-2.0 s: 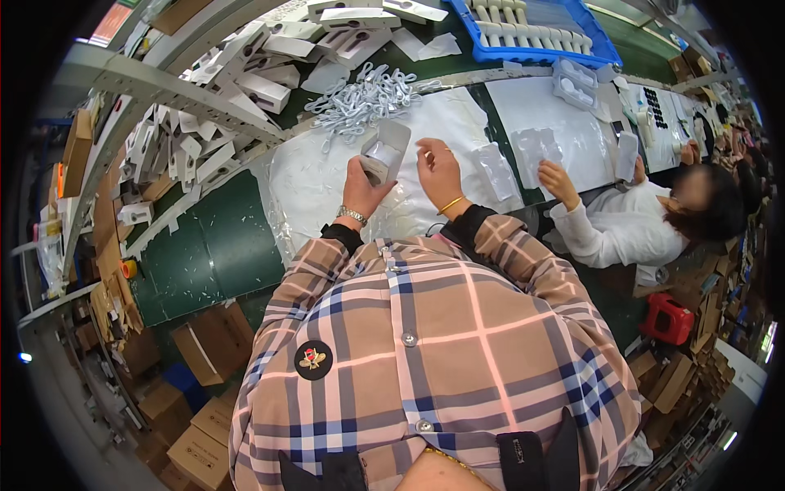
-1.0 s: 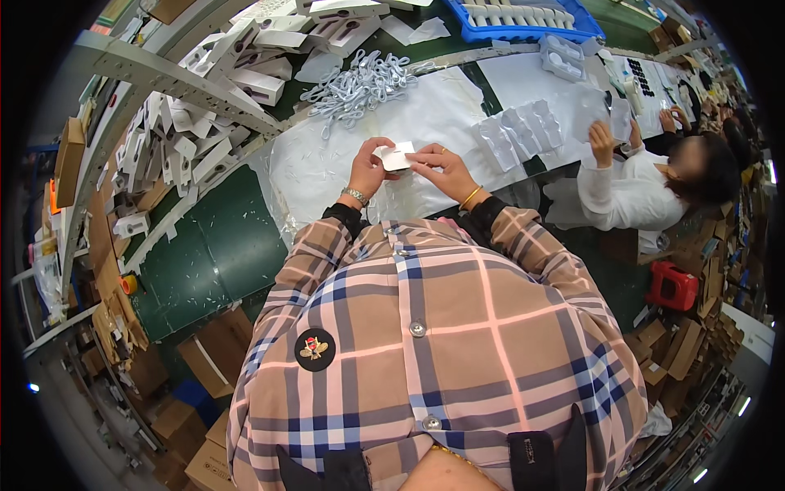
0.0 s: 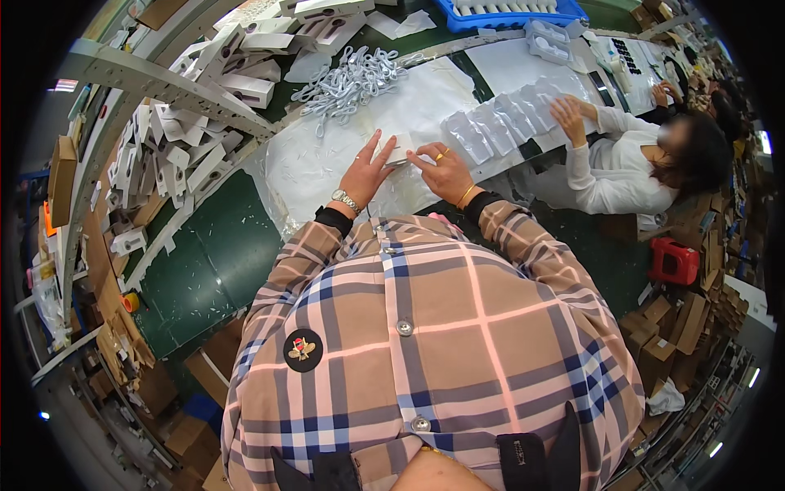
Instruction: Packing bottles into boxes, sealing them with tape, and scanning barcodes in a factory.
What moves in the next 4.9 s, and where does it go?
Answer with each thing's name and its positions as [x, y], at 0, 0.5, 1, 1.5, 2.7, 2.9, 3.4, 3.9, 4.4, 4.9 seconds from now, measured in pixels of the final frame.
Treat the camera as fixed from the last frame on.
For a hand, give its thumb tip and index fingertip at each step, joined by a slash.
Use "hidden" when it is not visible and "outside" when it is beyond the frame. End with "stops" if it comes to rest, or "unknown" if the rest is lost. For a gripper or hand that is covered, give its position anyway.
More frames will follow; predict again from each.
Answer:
small white product box: [396, 155] [402, 148] [422, 111] [420, 113] [324, 288] [304, 347] [278, 427] [235, 436] [211, 436] [193, 429]
left hand: [393, 167]/[398, 137] [397, 152]/[394, 119] [420, 134]/[394, 82] [417, 140]/[385, 89] [333, 285]/[295, 272] [303, 341]/[272, 338] [273, 425]/[261, 425] [233, 435]/[228, 432] [212, 436]/[209, 434] [198, 430]/[189, 423]
right hand: [424, 164]/[410, 156] [411, 141]/[416, 139] [449, 130]/[453, 122] [452, 133]/[456, 123] [316, 271]/[314, 265] [280, 337]/[277, 335] [258, 427]/[257, 424] [223, 432]/[222, 432] [206, 434]/[198, 427] [192, 429]/[187, 428]

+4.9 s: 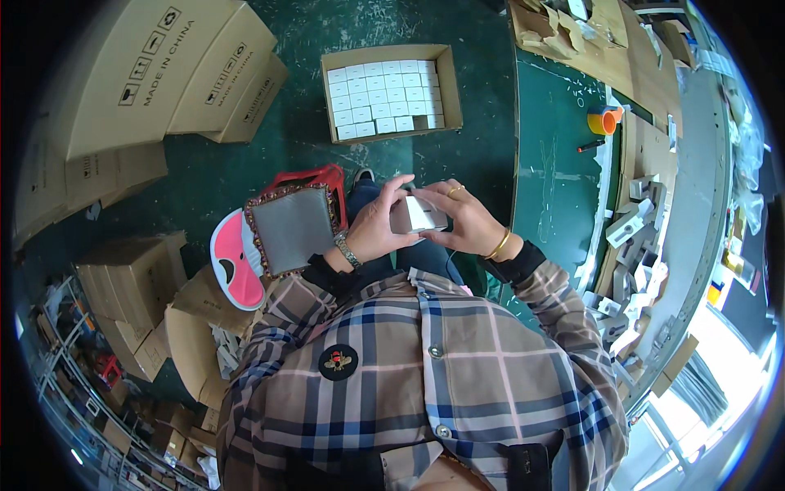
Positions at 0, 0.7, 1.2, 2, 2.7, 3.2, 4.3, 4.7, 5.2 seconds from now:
small white product box: [418, 214] [425, 100] [419, 104] [418, 108] [415, 109] [414, 107] [423, 105] hidden hidden
left hand: [421, 237]/[409, 175] [398, 126]/[407, 122] [396, 136]/[400, 130] [415, 131]/[414, 116] [403, 140]/[402, 131] [399, 130]/[402, 125] [336, 79]/[322, 71] [359, 105]/[340, 96] [394, 113]/[372, 94]
right hand: [433, 233]/[418, 190] [446, 112]/[435, 92] [439, 107]/[430, 101] [429, 117]/[423, 109] [432, 117]/[424, 114] [415, 120]/[415, 118] [465, 90]/[478, 82] [414, 113]/[425, 92] [420, 152]/[420, 129]

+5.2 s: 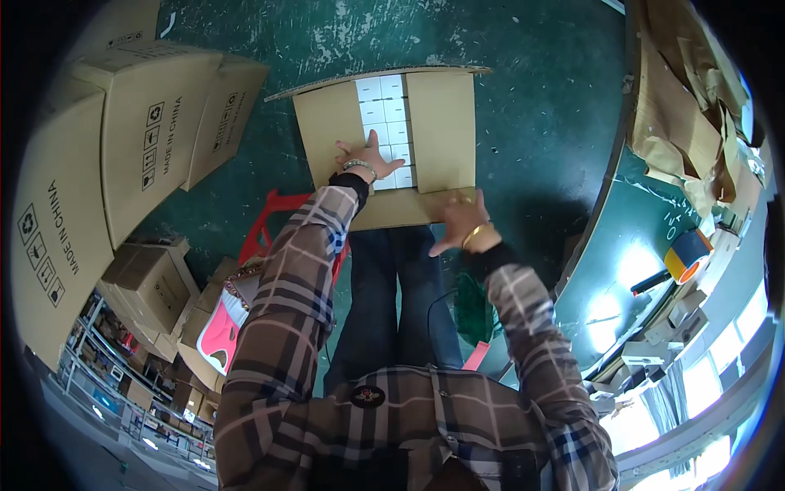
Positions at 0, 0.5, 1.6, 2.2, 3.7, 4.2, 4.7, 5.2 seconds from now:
brown cardboard shipping carton: [388, 142] [392, 129] [388, 133] [394, 133] [397, 128] [400, 134] [396, 137] [404, 135]
blue and orange tape dispenser with yellow tape roll: [688, 255] [688, 255] [688, 255] [688, 255] [307, 152] [306, 151] [312, 152] [303, 153]
left hand: [399, 164]/[368, 127] [375, 93]/[362, 59] [367, 155]/[375, 132] [353, 162]/[367, 137] [381, 150]/[380, 138] [387, 144]/[385, 135] stops
right hand: [434, 254]/[436, 202] [427, 150]/[443, 137] [456, 130]/[474, 118] [580, 280]/[595, 272] [300, 173]/[291, 139] [280, 170]/[286, 148] [289, 164]/[298, 143] [276, 173]/[280, 152]

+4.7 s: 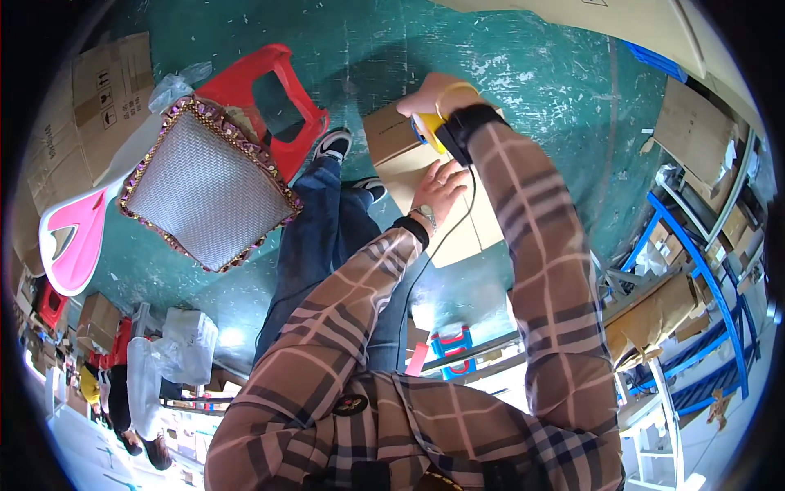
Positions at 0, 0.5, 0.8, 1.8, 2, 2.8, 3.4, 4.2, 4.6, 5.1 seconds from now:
brown cardboard shipping carton: [435, 178] [439, 184] [444, 186] [453, 177] [453, 177] [453, 177] [453, 177] [453, 177] [454, 188] [441, 180]
blue and orange tape dispenser with yellow tape roll: [428, 129] [420, 115] [431, 130] [490, 230] [485, 238] [460, 274] [455, 275] [483, 325] [519, 323] [506, 301]
left hand: [459, 196]/[465, 190] [453, 196]/[458, 186] [459, 194]/[464, 187] [477, 208]/[480, 187] [480, 212]/[483, 194] [454, 172]/[456, 157] [465, 228]/[462, 226] [452, 173]/[445, 163] [476, 196]/[512, 194] [444, 179]/[469, 173]
right hand: [416, 112]/[434, 109] [395, 94]/[413, 83] [411, 111]/[426, 103] [530, 226]/[493, 207] [530, 234]/[488, 212] [494, 279]/[463, 258] [491, 276]/[462, 263] [495, 326]/[490, 315] [525, 330]/[526, 321] [518, 315]/[517, 300]

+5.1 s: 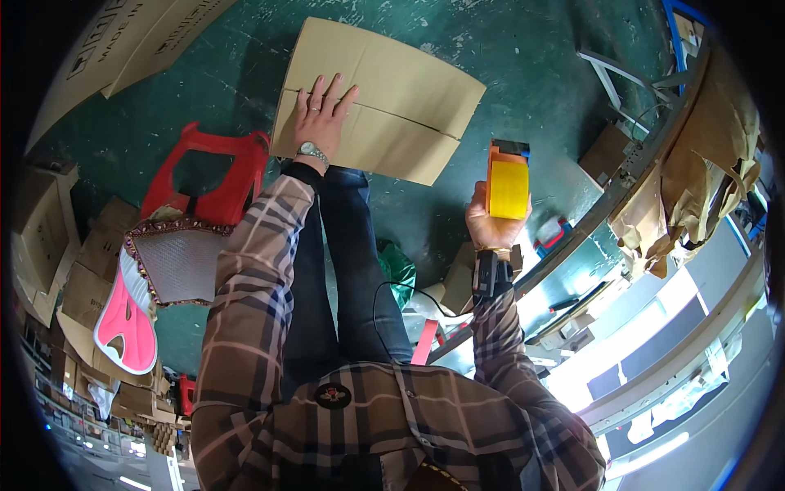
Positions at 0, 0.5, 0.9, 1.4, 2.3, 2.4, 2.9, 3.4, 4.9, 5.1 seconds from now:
brown cardboard shipping carton: [377, 104] [378, 104] [377, 102] [351, 104] [322, 102] [323, 102] [310, 102] [339, 96] [369, 101] [375, 101]
blue and orange tape dispenser with yellow tape roll: [508, 182] [500, 168] [504, 198] [354, 64] [292, 99] [296, 98] [302, 99] [320, 101] [453, 134] [479, 146]
left hand: [342, 110]/[357, 85] [341, 111]/[355, 88] [348, 123]/[356, 88] [350, 115]/[356, 91] [336, 107]/[333, 87] [342, 107]/[339, 87] [354, 149]/[354, 133] [305, 116]/[291, 74] [387, 116]/[395, 89] [385, 118]/[395, 91]
right hand: [532, 191]/[516, 173] [529, 179]/[511, 158] [538, 207]/[514, 184] [377, 50]/[372, 34] [306, 118]/[285, 83] [310, 117]/[289, 82] [316, 118]/[296, 84] [335, 121]/[315, 89] [467, 154]/[451, 125] [487, 165]/[472, 135]

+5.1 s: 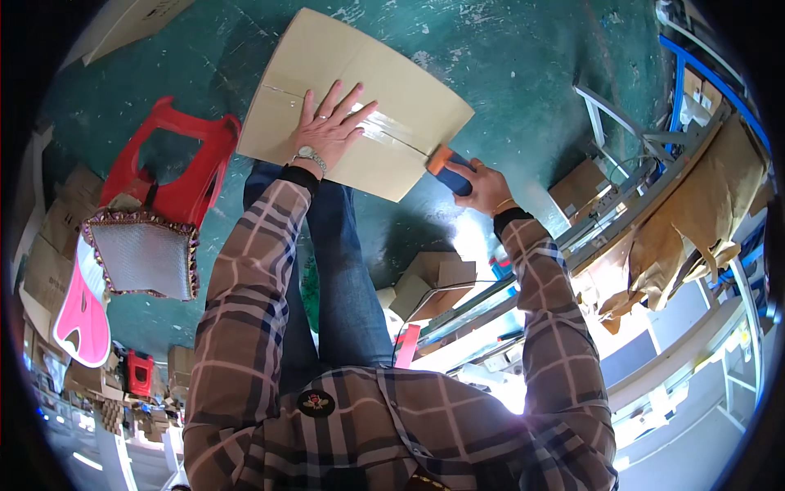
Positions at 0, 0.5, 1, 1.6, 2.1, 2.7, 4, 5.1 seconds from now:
blue and orange tape dispenser with yellow tape roll: [451, 171] [445, 158] [445, 144] [433, 200] [397, 255] [458, 162] [389, 237] [382, 243]
left hand: [359, 129]/[375, 102] [359, 132]/[373, 103] [360, 132]/[373, 101] [305, 119]/[322, 82] [409, 199]/[404, 206] [475, 95]/[464, 89] [447, 89]/[454, 32] unknown
right hand: [456, 191]/[446, 158] [442, 175]/[440, 149] [426, 151]/[436, 132] [406, 208]/[447, 196] [370, 275]/[419, 268] [434, 169]/[472, 164] [373, 246]/[404, 232] [368, 254]/[396, 241]

